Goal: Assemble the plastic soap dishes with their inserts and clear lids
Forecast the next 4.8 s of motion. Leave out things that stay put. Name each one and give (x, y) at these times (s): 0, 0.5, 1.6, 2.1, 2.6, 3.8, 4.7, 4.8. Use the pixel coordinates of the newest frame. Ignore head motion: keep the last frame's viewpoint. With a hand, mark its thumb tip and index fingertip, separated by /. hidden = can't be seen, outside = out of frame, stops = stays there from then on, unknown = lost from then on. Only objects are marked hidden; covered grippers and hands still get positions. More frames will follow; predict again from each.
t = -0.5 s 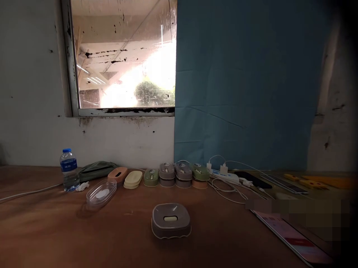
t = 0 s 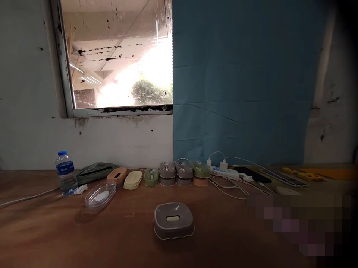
gray slotted soap dish shell: (173, 220) (173, 220) (154, 202) (120, 162) (119, 170) stops
cream soap dish insert: (173, 219) (173, 219) (169, 234) stops

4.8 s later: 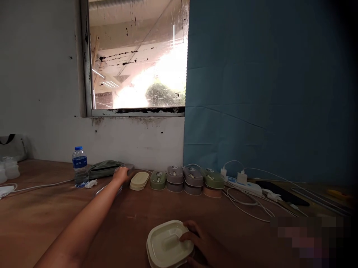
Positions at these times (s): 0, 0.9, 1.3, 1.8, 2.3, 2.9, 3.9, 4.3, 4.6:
cream soap dish insert: (170, 243) (173, 239) (158, 212) (140, 172) (143, 176) (138, 176) stops
green slotted soap dish shell: (158, 180) (158, 180) (158, 180) (158, 180) (158, 180) (159, 183) (175, 243) stops
clear plastic lid: (158, 176) (158, 176) (158, 176) (158, 176) (158, 176) (158, 178) (154, 211) stops
left hand: (134, 174)/(131, 172) outside/(170, 259) (149, 231)/(154, 229) (143, 176)/(143, 179) (142, 183)/(143, 181) (160, 192)/(160, 182) (143, 197)/(143, 199) (146, 219)/(150, 216) (145, 225)/(153, 223)
right hand: (192, 262)/(180, 242) (192, 244)/(181, 228) (196, 246)/(190, 218) (196, 246)/(189, 224) (196, 246)/(189, 225) (195, 246)/(189, 224) (191, 263)/(181, 231) (193, 264)/(182, 235) (193, 263)/(182, 234)

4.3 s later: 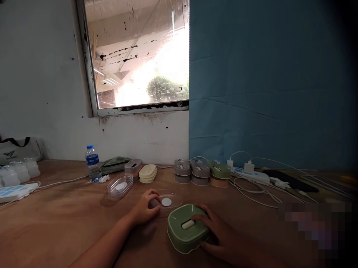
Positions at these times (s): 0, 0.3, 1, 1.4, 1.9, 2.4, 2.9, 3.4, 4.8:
green slotted soap dish shell: (188, 226) (188, 227) (188, 227) (188, 226) (189, 221) (186, 212) (150, 169) (150, 171) (138, 191)
clear plastic lid: (166, 202) (166, 202) (122, 181) stops
cream soap dish insert: (189, 225) (188, 225) (188, 225) (188, 225) (189, 219) (188, 233) (186, 229) (186, 228) (188, 223)
left hand: (159, 208)/(162, 205) (158, 213)/(165, 212) (120, 186)/(124, 184) (123, 187)/(125, 186) (186, 251)/(192, 229) (177, 222)/(178, 211) (153, 175)/(151, 169) (153, 179)/(153, 174) (175, 244)/(180, 237)
right hand: (204, 244)/(193, 221) (204, 244)/(192, 220) (204, 245)/(193, 221) (204, 245)/(192, 220) (202, 239)/(194, 210) (201, 245)/(197, 198) (203, 248)/(196, 206) (202, 247)/(193, 218) (201, 234)/(194, 207)

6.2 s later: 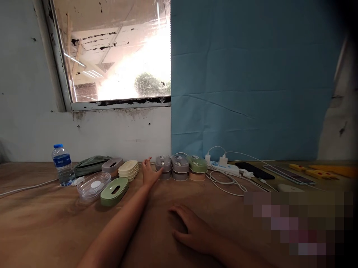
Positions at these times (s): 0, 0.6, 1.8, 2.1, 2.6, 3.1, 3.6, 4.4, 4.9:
gray slotted soap dish shell: (163, 164) (156, 178) (159, 227) (161, 226) (165, 222) (164, 223) (163, 220) stops
clear plastic lid: (163, 160) (156, 174) (150, 210) (153, 213) (153, 227) (152, 213) (89, 174) (94, 183) (94, 183)
cream soap dish insert: hidden hidden (160, 223) (162, 222) (166, 219) (164, 220) stops
left hand: (161, 168)/(151, 158) (156, 187)/(147, 175) (133, 191)/(135, 196) (137, 195)/(139, 200) (151, 262)/(155, 233) (147, 236)/(155, 232) (85, 190)/(91, 184) (96, 190)/(93, 184) (96, 189)/(92, 186)
right hand: (177, 235)/(169, 211) (178, 223)/(174, 197) (178, 240)/(168, 225) (180, 239)/(173, 226) (180, 237)/(176, 223) (180, 237)/(176, 223) stops

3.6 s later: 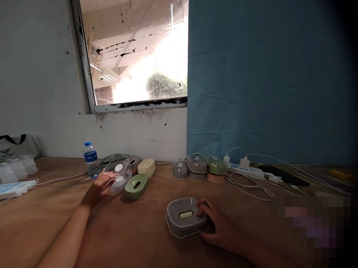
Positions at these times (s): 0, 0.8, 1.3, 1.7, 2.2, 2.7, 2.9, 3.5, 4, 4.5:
gray slotted soap dish shell: (186, 216) (186, 215) (185, 215) (186, 216) (185, 215) (190, 207) (188, 206) (186, 209) stops
clear plastic lid: (116, 169) (120, 177) stops
cream soap dish insert: (186, 214) (186, 214) (186, 214) (186, 214) (186, 214) (191, 205) (189, 205) (187, 219) (187, 223) (187, 229)
left hand: (114, 183)/(118, 178) (121, 184)/(118, 178) (121, 183)/(116, 180) (120, 183)/(115, 181) (123, 181)/(113, 171) (188, 225)/(189, 210) (181, 222)/(182, 209) (180, 215)/(177, 209) stops
right hand: (205, 233)/(199, 219) (204, 231)/(199, 218) (204, 231)/(198, 218) (204, 231)/(198, 218) (201, 231)/(198, 219) (200, 215)/(199, 202) (201, 214)/(200, 201) (199, 214)/(198, 204) (198, 220)/(199, 208) (200, 235)/(197, 209)

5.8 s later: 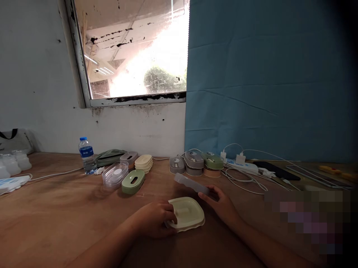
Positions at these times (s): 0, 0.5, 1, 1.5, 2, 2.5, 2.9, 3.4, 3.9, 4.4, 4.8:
gray slotted soap dish shell: (192, 185) (193, 183) (193, 181) (190, 185) (187, 188) (180, 201) (169, 196) (137, 174) (133, 177) stops
cream soap dish insert: (186, 214) (182, 207) (165, 182) (147, 155) (146, 158) (143, 157) stops
left hand: (175, 233)/(178, 228) (178, 226)/(179, 222) (162, 192)/(163, 191) (148, 157)/(147, 159) (147, 161)/(145, 164) (168, 206)/(172, 199) (165, 212)/(169, 199) (142, 183)/(142, 176) (138, 183)/(138, 177) (138, 185)/(138, 177) (171, 200)/(178, 190)
right hand: (200, 192)/(203, 188) (201, 191)/(204, 187) (203, 191)/(204, 185) (200, 196)/(200, 189) (198, 198)/(197, 191) (195, 212)/(192, 203) (194, 208)/(189, 193) (196, 211)/(193, 212) (198, 215)/(195, 218) (199, 216)/(196, 219) (200, 218)/(194, 220)

